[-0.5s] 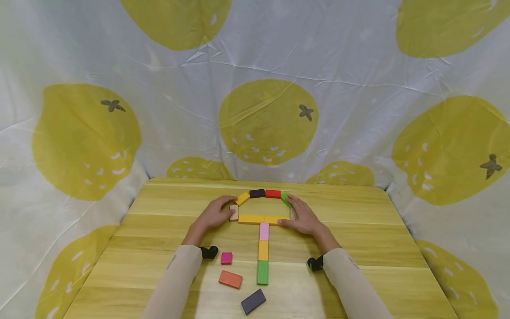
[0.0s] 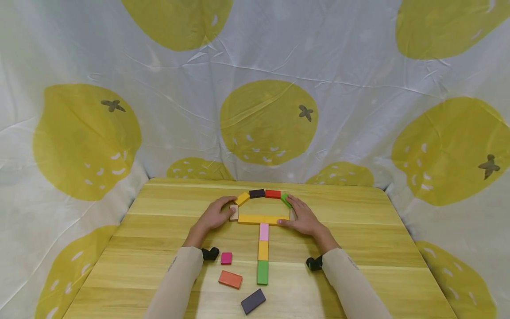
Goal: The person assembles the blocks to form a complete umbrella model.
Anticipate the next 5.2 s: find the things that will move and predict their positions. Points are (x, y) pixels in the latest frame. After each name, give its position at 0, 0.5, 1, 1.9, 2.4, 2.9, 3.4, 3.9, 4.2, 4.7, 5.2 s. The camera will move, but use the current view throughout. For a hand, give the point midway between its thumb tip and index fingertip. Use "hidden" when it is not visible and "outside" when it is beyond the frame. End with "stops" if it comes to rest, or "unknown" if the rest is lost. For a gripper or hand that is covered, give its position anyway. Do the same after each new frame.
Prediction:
left hand: (230, 203) (228, 203) (229, 207) (226, 210) (221, 220) (228, 232) (239, 246) (241, 256) (243, 260) (249, 274) (251, 285)
right hand: (277, 210) (280, 207) (281, 210) (288, 214) (293, 222) (280, 235) (260, 248) (257, 254) stops

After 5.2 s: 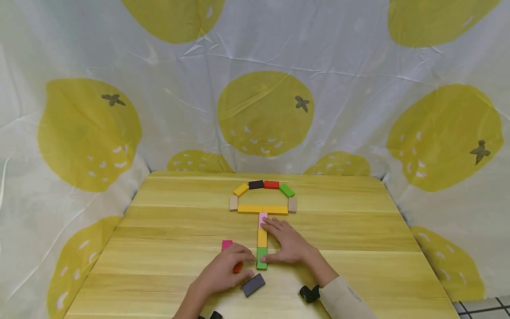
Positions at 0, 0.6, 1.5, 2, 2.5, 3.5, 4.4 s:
left hand: (250, 270) (252, 280) (250, 276) (250, 276) (251, 275) (250, 275) (232, 269)

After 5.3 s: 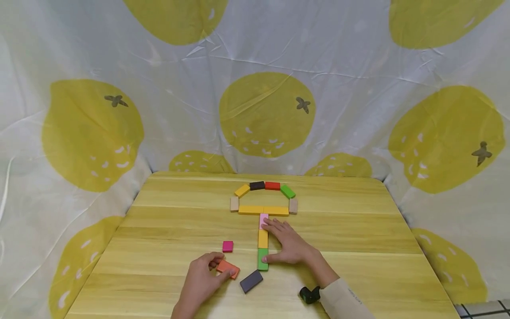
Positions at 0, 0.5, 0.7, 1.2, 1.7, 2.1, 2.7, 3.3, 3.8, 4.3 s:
left hand: (223, 266) (223, 269) (224, 271) (227, 272) (229, 273) (227, 269) (221, 247) (221, 245) (222, 252) (222, 255)

